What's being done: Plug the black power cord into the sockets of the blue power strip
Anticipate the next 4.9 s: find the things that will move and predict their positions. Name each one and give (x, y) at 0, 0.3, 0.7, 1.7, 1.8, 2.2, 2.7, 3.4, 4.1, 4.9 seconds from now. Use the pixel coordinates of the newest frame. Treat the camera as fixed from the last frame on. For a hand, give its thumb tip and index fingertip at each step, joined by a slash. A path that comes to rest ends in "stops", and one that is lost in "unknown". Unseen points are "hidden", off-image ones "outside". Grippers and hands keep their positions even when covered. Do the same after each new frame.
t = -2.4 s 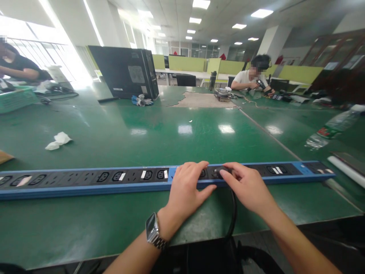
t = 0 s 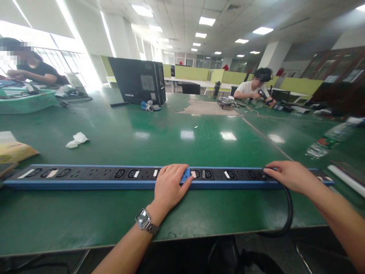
black power cord with plug: (267, 174) (266, 172) (231, 162) (141, 173) (141, 174) (155, 170) (184, 173) (212, 167) (222, 173) (249, 156)
left hand: (191, 176)/(189, 168) (191, 175)/(189, 168) (196, 180)/(192, 160) (141, 176)/(146, 166) (141, 177)/(145, 167) (155, 176)/(156, 164) (179, 176)/(187, 166) (208, 173)/(209, 157) (200, 187)/(200, 167) (200, 186)/(199, 167)
right hand: (265, 169)/(265, 171) (263, 170)/(263, 171) (231, 162)/(231, 161) (225, 172)/(224, 171) (225, 172)/(224, 171) (226, 171)/(224, 171) (226, 171)/(224, 171) (217, 168)/(215, 163) (219, 171)/(218, 170) (249, 159)/(249, 156)

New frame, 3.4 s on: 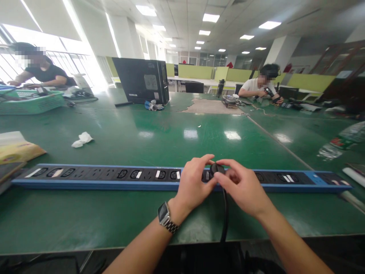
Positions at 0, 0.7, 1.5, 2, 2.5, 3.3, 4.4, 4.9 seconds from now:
black power cord with plug: (216, 170) (226, 175) (255, 159) (275, 177) (199, 182) (137, 175) (144, 176) (176, 172)
left hand: (212, 176)/(212, 159) (203, 190)/(203, 169) (203, 189)/(202, 169) (203, 189)/(201, 169) (195, 185)/(198, 168) (135, 183)/(142, 170) (149, 179)/(152, 167) (181, 175)/(181, 166)
right hand: (221, 171)/(219, 165) (223, 173)/(222, 172) (256, 162)/(255, 158) (276, 178)/(274, 175) (206, 186)/(200, 170) (234, 175)/(233, 172) stops

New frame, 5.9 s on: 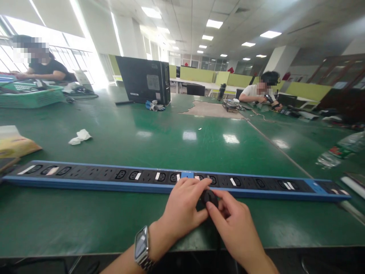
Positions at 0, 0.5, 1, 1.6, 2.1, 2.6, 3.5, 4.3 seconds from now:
black power cord with plug: (209, 199) (229, 180) (229, 180) (279, 184) (246, 178) (136, 172) (158, 172) (187, 175)
left hand: (206, 205)/(212, 183) (191, 187)/(191, 174) (192, 187)/(191, 174) (192, 186)/(191, 175) (197, 189)/(198, 169) (146, 175)/(143, 163) (165, 177)/(162, 166) (190, 179)/(187, 170)
right hand: (212, 203)/(211, 194) (229, 178)/(227, 180) (228, 180)/(230, 182) (279, 182)/(278, 181) (250, 180)/(249, 176) (228, 177)/(229, 173) (231, 179)/(229, 174) unknown

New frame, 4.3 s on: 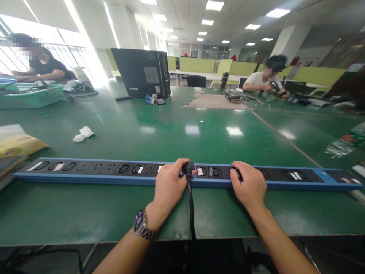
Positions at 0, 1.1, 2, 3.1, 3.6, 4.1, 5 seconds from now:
black power cord with plug: (189, 167) (232, 170) (232, 171) (282, 173) (287, 167) (170, 160) (143, 165)
left hand: (191, 171)/(188, 163) (193, 176)/(190, 164) (194, 175)/(192, 165) (194, 175)/(192, 165) (193, 175)/(191, 156) (170, 166)/(173, 153) (147, 171)/(146, 160)

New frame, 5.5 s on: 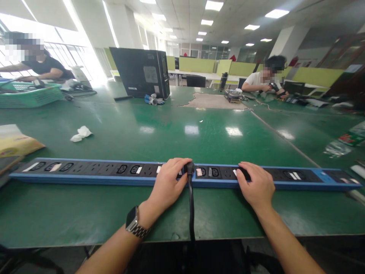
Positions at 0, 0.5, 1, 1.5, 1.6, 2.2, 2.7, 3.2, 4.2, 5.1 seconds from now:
black power cord with plug: (189, 168) (192, 173) (218, 190) (233, 169) (230, 170) (266, 165) (280, 171) (184, 183) (140, 164) (188, 170)
left hand: (185, 172)/(191, 162) (185, 175)/(194, 167) (211, 193)/(217, 176) (193, 177)/(190, 166) (193, 177)/(191, 166) (192, 177)/(190, 166) (193, 176)/(191, 165) (184, 188)/(190, 175) (142, 172)/(144, 159) (183, 171)/(190, 163)
right hand: (239, 171)/(239, 166) (239, 171)/(238, 167) (218, 189)/(215, 180) (229, 167)/(229, 169) (226, 168)/(227, 170) (263, 164)/(265, 162) (280, 167)/(283, 167) (189, 199)/(193, 174) (235, 169)/(232, 168) (235, 168)/(233, 168)

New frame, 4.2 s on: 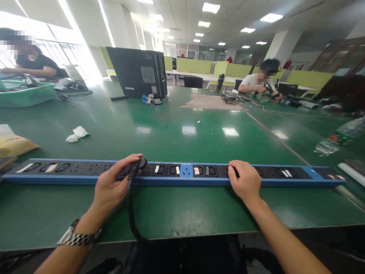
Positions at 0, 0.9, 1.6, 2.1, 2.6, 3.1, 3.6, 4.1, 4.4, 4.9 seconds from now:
black power cord with plug: (139, 164) (186, 169) (227, 169) (225, 171) (273, 167) (275, 171) (202, 175) (143, 169) (142, 165) (187, 170)
left hand: (141, 172)/(142, 159) (181, 170)/(188, 162) (187, 173)/(186, 164) (187, 175)/(186, 166) (189, 175)/(186, 164) (188, 175)/(185, 163) (195, 183)/(202, 168) (146, 174)/(147, 163) (151, 170)/(149, 159) (184, 173)/(189, 164)
right hand: (231, 168)/(228, 166) (231, 166)/(229, 166) (226, 165)/(227, 167) (223, 168)/(225, 167) (271, 167)/(272, 166) (271, 170)/(272, 170) (204, 182)/(197, 165) (225, 168)/(225, 165) (228, 168)/(225, 164) (228, 168)/(225, 164)

